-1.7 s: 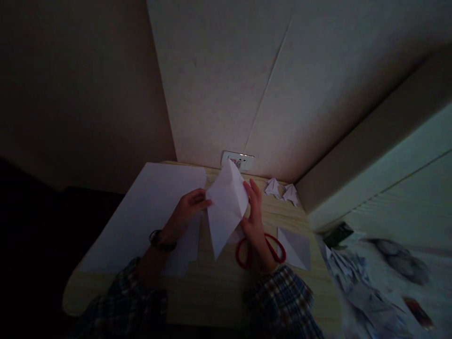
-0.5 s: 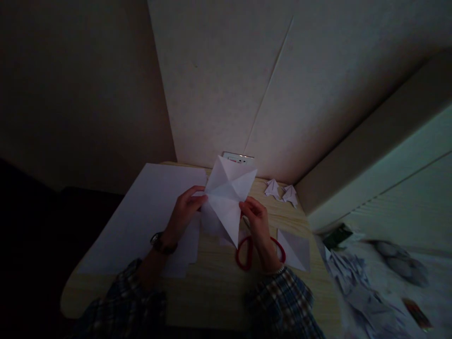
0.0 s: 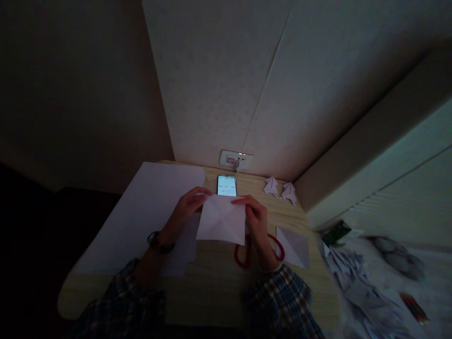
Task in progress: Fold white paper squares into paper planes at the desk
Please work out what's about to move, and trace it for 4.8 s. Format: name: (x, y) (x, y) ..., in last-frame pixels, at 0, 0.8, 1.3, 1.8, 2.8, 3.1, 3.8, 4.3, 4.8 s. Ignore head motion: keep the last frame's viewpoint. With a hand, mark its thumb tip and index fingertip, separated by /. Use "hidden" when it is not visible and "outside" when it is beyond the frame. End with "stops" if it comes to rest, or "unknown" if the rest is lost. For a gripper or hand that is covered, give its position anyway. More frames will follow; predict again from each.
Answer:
creased white paper square: (222, 218) (221, 218) (221, 215) (214, 205) (215, 203) (213, 200) (213, 205) (213, 202) (214, 199)
left hand: (210, 196)/(211, 196) (222, 211)/(218, 193) (222, 212)/(215, 193) (214, 201)/(206, 192) (211, 196)/(213, 192) (206, 192)/(209, 187) (204, 190)/(210, 181) (204, 191)/(209, 190) (204, 190)/(205, 196)
right hand: (243, 204)/(234, 206) (233, 202)/(232, 203) (237, 202)/(235, 202) unknown

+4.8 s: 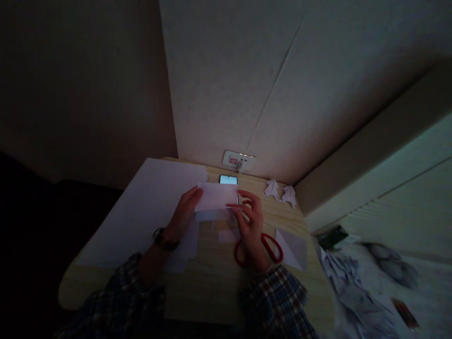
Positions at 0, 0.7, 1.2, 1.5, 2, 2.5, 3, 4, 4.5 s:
creased white paper square: (217, 198) (221, 199) (224, 198) (227, 198) (227, 201) (227, 200) (227, 205) (225, 213) (222, 212)
left hand: (208, 188)/(208, 194) (209, 191)/(216, 187) (218, 205)/(215, 180) (215, 195)/(217, 191) (215, 196)/(209, 200) (214, 198)/(209, 189) (218, 201)/(220, 196) (220, 209)/(223, 205) (219, 204)/(219, 210)
right hand: (234, 207)/(227, 206) (237, 201)/(231, 202) (237, 201)/(233, 203) (240, 201)/(236, 204) (243, 200)/(245, 208) (244, 199)/(246, 205) (245, 199)/(246, 203) (241, 201)/(244, 199) (240, 201)/(243, 197)

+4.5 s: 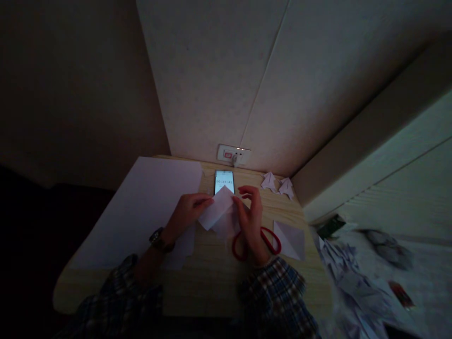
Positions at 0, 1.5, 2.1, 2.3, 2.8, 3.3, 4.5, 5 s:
creased white paper square: (217, 208) (217, 215) (206, 229) (208, 225) (210, 219) (221, 215) (220, 199) (218, 203)
left hand: (214, 200)/(215, 206) (214, 206)/(214, 212) (221, 225)/(218, 222) (221, 225)/(216, 225) (221, 218)/(217, 218) (219, 219)/(215, 217) (215, 199)/(206, 181) (215, 201)/(208, 186)
right hand: (236, 196)/(238, 191) (226, 202)/(228, 208) (217, 209)/(220, 215) (216, 208)/(219, 211) (219, 213)/(223, 220) (229, 201)/(229, 211) (236, 196)/(235, 206) (227, 199)/(225, 204)

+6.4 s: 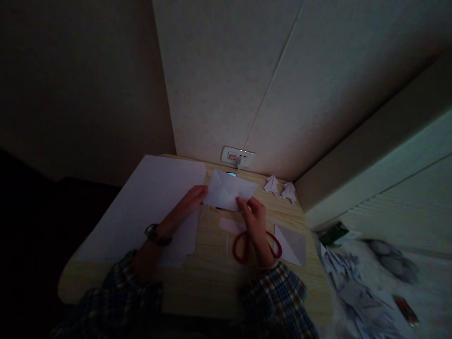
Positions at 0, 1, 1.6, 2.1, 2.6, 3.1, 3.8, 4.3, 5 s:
creased white paper square: (227, 191) (222, 197) (221, 209) (223, 204) (223, 202) (222, 203) (221, 205) (219, 206) (219, 209)
left hand: (212, 188)/(214, 193) (214, 195)/(213, 199) (204, 196)/(207, 204) (213, 198)/(214, 199) (213, 199)/(216, 194) (214, 200)/(217, 195) (218, 201)/(218, 200) (218, 199)/(216, 202) (221, 205)/(220, 207)
right hand: (237, 199)/(232, 203) (235, 200)/(229, 200) (239, 205)/(230, 209) (244, 204)/(236, 198) (233, 201)/(234, 195) (236, 200)/(231, 200) (232, 205)/(227, 205) (231, 206)/(226, 206) (227, 208)/(223, 208)

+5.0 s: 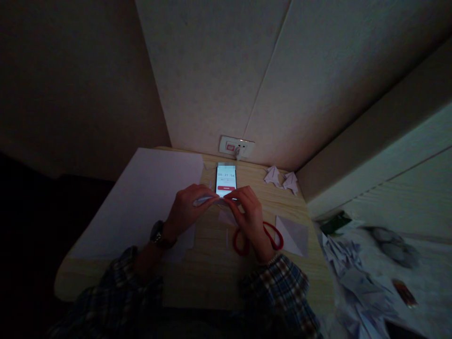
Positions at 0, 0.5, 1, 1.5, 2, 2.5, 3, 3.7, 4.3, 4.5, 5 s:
left hand: (219, 198)/(218, 200) (219, 198)/(219, 201) (221, 199)/(221, 200) (218, 196)/(218, 200) (218, 197)/(217, 196) (219, 197)/(219, 200) (212, 193)/(224, 192) (210, 191)/(211, 196) (212, 195)/(211, 197) (218, 203)/(215, 205) (222, 207)/(224, 189)
right hand: (226, 200)/(222, 201) (227, 198)/(224, 203) (226, 197)/(224, 203) (228, 198)/(223, 204) (229, 197)/(225, 201) (227, 198)/(223, 203) (230, 196)/(226, 201) (224, 199)/(222, 201) (241, 192)/(236, 196) (237, 191)/(237, 190) (227, 194)/(229, 195)

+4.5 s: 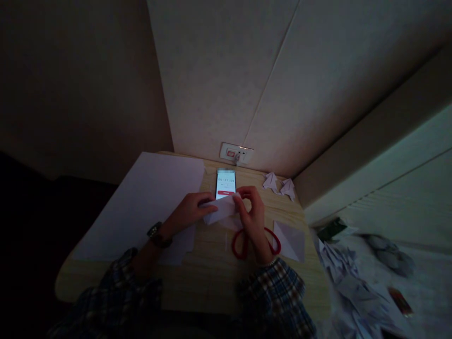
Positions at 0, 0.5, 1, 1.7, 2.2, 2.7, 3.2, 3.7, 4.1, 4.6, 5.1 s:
left hand: (219, 207)/(216, 209) (222, 211)/(224, 194) (224, 205)/(222, 202) (218, 196)/(212, 195) (217, 197)/(213, 190) (219, 199)/(215, 196) (219, 198)/(222, 199) (220, 197)/(221, 191) (218, 197)/(217, 200) (219, 201)/(220, 202) (218, 203)/(220, 206)
right hand: (237, 196)/(237, 195) (228, 199)/(229, 200) (223, 200)/(226, 206) (224, 200)/(226, 209) (226, 199)/(230, 195) (226, 200)/(227, 195) (228, 198)/(229, 203) (227, 200)/(227, 205) (223, 203)/(224, 209) stops

